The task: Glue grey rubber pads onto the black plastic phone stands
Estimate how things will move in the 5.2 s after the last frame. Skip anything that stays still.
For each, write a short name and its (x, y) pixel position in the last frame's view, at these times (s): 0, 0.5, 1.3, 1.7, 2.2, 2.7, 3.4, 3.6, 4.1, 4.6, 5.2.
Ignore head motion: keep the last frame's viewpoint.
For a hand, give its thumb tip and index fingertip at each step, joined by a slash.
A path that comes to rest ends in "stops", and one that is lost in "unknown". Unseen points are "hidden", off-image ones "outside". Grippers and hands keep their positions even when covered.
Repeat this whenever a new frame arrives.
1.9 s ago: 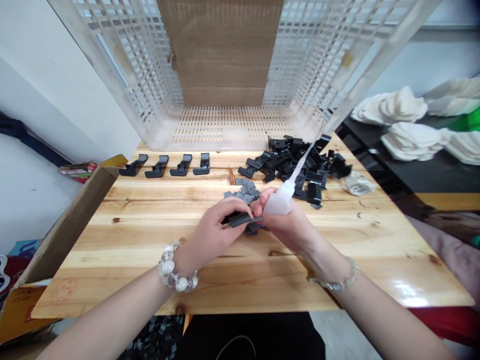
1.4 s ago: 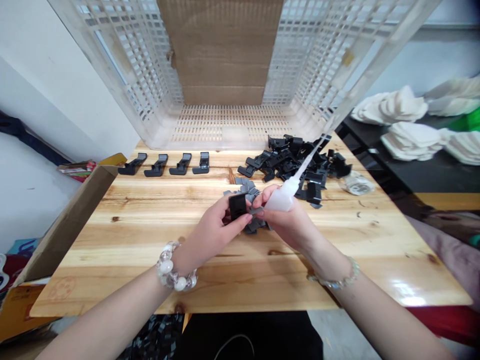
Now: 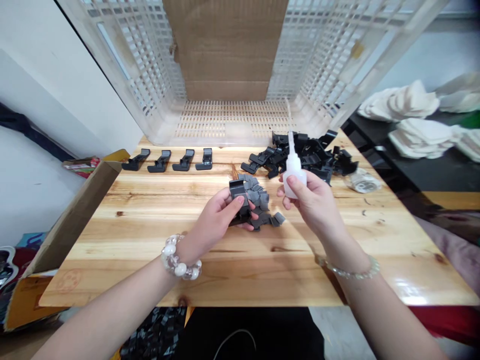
white glue bottle with long nozzle: (294, 176) (322, 168) (329, 176) (329, 177) (331, 176) (330, 177) (329, 179) (330, 178) (327, 178) (331, 178) (296, 187)
grey rubber pad: (241, 199) (241, 200) (243, 202) (243, 201) (243, 200) (242, 200) (243, 200) (243, 201) (243, 200) (241, 200) (249, 206)
left hand: (250, 196)/(249, 198) (249, 198)/(248, 201) (252, 201)/(250, 205) (249, 200)/(250, 205) (251, 200)/(250, 206) (251, 200)/(250, 207) (251, 200)/(249, 206) (251, 201)/(249, 206) (250, 201)/(250, 207) (248, 200)/(250, 206) (252, 208)/(262, 202)
right hand: (286, 176)/(287, 179) (312, 168)/(317, 165) (321, 173)/(331, 177) (321, 175)/(332, 177) (322, 175)/(333, 178) (322, 174)/(333, 178) (319, 176)/(331, 179) (319, 176)/(332, 179) (317, 177)/(330, 180) (322, 176)/(335, 177) (271, 201)/(275, 193)

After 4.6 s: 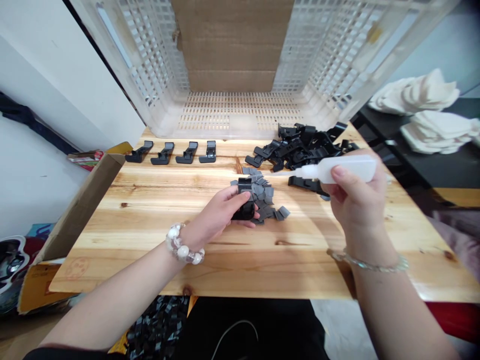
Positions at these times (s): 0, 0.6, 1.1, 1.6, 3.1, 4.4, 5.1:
white glue bottle with long nozzle: (341, 170) (304, 180) (295, 177) (314, 165) (330, 177) (293, 189) (286, 192)
black plastic phone stand: (245, 200) (252, 195) (249, 192) (239, 187) (243, 192) (257, 204) (258, 207)
grey rubber pad: (245, 193) (254, 199) (250, 194) (240, 186) (244, 191) (262, 193) (260, 197)
left hand: (252, 193)/(254, 199) (257, 201)/(267, 195) (254, 196)/(262, 190) (243, 188)/(250, 187) (247, 192)/(253, 193) (261, 206)/(267, 201) (263, 208)/(269, 204)
right hand: (332, 168)/(345, 169) (277, 194)/(281, 186) (282, 179)/(290, 178) (303, 168)/(310, 168) (316, 172)/(332, 176) (267, 193)/(271, 193) (266, 194)/(270, 193)

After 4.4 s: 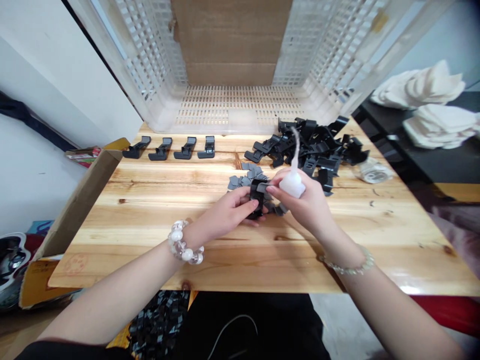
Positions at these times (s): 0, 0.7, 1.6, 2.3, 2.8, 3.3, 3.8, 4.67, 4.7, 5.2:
white glue bottle with long nozzle: (293, 184) (285, 187) (287, 183) (281, 188) (294, 180) (288, 182) (286, 183) (289, 180) (290, 179) (298, 173)
black plastic phone stand: (257, 199) (257, 202) (258, 203) (256, 205) (256, 203) (253, 212) (252, 216) (238, 205) (236, 203) (123, 174)
grey rubber pad: (261, 188) (259, 192) (258, 199) (259, 196) (260, 195) (257, 201) (255, 204) hidden hidden hidden
left hand: (261, 202)/(266, 196) (263, 203)/(269, 199) (263, 206)/(267, 197) (260, 203)/(257, 214) (260, 194)/(265, 205) (262, 199)/(265, 200) (262, 198)/(264, 203) (253, 187)/(253, 189) (250, 183)/(249, 184) (142, 161)/(141, 160)
right hand: (266, 188)/(271, 188) (265, 189)/(269, 189) (262, 191)/(271, 187) (259, 199)/(270, 196) (267, 188)/(274, 189) (266, 192)/(272, 191) (262, 194)/(271, 193) (264, 190)/(273, 190) (264, 189)/(274, 189) (275, 183)/(281, 182)

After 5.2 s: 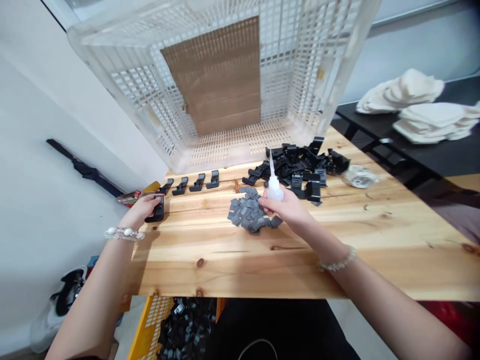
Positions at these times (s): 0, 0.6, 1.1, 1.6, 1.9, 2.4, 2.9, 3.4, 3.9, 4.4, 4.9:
white glue bottle with long nozzle: (275, 190) (287, 181) (293, 178) (268, 194) (279, 188) (271, 194) (266, 197) (267, 201) (263, 203) (261, 204) (264, 200)
black plastic phone stand: hidden hidden (259, 171) (235, 180) (234, 200) (230, 216) (237, 220) (226, 216) (226, 218) (234, 221) (241, 218)
grey rubber pad: hidden hidden hidden hidden hidden (256, 204) (249, 213) (248, 219) (249, 220) (246, 222) (245, 216)
left hand: (168, 197)/(167, 197) (187, 184)/(186, 187) (263, 177)/(257, 167) (234, 188)/(237, 178) (234, 204)/(237, 202) (235, 210)/(238, 209) (241, 221)/(240, 218) (245, 217)/(243, 221) (245, 221)/(243, 223) (250, 224)/(247, 222) (249, 226)/(256, 226)
right hand: (257, 200)/(265, 199) (268, 189)/(276, 189) (276, 183)/(283, 184) (264, 205)/(267, 197) (264, 197)/(270, 194) (255, 204)/(261, 200) (251, 212)/(256, 206) (249, 217)/(255, 207) (249, 218)/(252, 207) (245, 219)/(251, 212) (246, 213)/(255, 208)

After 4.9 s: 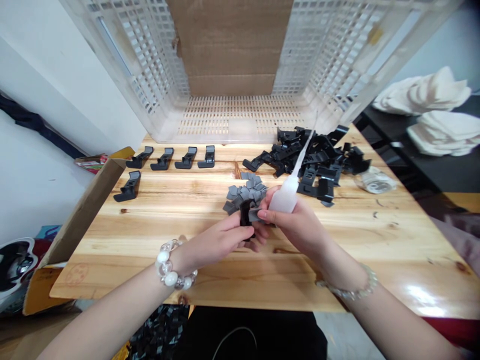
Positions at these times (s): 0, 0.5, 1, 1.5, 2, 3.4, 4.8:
white glue bottle with long nozzle: (284, 198) (284, 199) (281, 202) (272, 205) (295, 189) (347, 179) (349, 182)
black plastic phone stand: (247, 216) (252, 214) (253, 218) (250, 218) (244, 219) (248, 229) (247, 232)
grey rubber pad: (254, 215) (254, 218) (254, 219) (249, 217) (245, 216) (251, 223) (249, 225)
left hand: (259, 228)/(266, 229) (263, 231)/(266, 198) (260, 223)/(263, 199) (258, 218)/(262, 202) (254, 212)/(259, 210) (259, 224)/(265, 221) (258, 225)/(262, 225)
right hand: (259, 213)/(267, 206) (259, 216)/(270, 206) (254, 221)/(267, 210) (251, 220)/(258, 211) (290, 182)/(291, 182) (336, 171)/(347, 186) (335, 177)/(348, 184)

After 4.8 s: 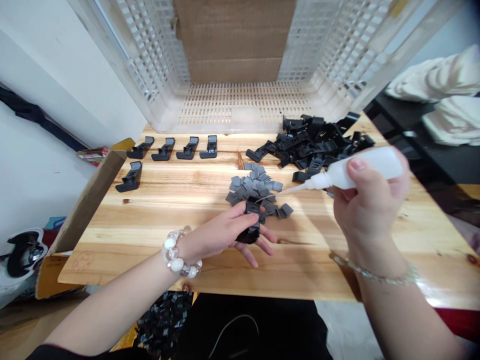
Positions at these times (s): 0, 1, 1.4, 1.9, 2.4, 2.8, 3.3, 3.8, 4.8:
white glue bottle with long nozzle: (361, 168) (357, 160) (305, 178) (279, 199) (287, 192) (286, 193) (282, 198) (283, 196) (299, 184)
black plastic phone stand: (250, 222) (245, 211) (248, 207) (253, 208) (255, 215) (255, 216) (255, 216) (256, 213) (245, 218)
grey rubber pad: (252, 215) (247, 208) (252, 207) (256, 208) (260, 202) (260, 203) (258, 204) (258, 205) (248, 206)
left hand: (262, 215)/(265, 215) (255, 207)/(262, 204) (256, 207)/(267, 199) (264, 211)/(270, 202) (265, 212)/(270, 213) (265, 214)/(269, 214) (266, 214)/(269, 215) (266, 215)/(268, 213) (255, 199)/(258, 200)
right hand: (346, 163)/(360, 171) (349, 161)/(362, 158) (279, 191)/(287, 182) (261, 206)/(266, 204) (264, 200)/(268, 198) (263, 200)/(267, 197) (262, 200)/(268, 201) (261, 201)/(270, 199) (271, 188)/(279, 191)

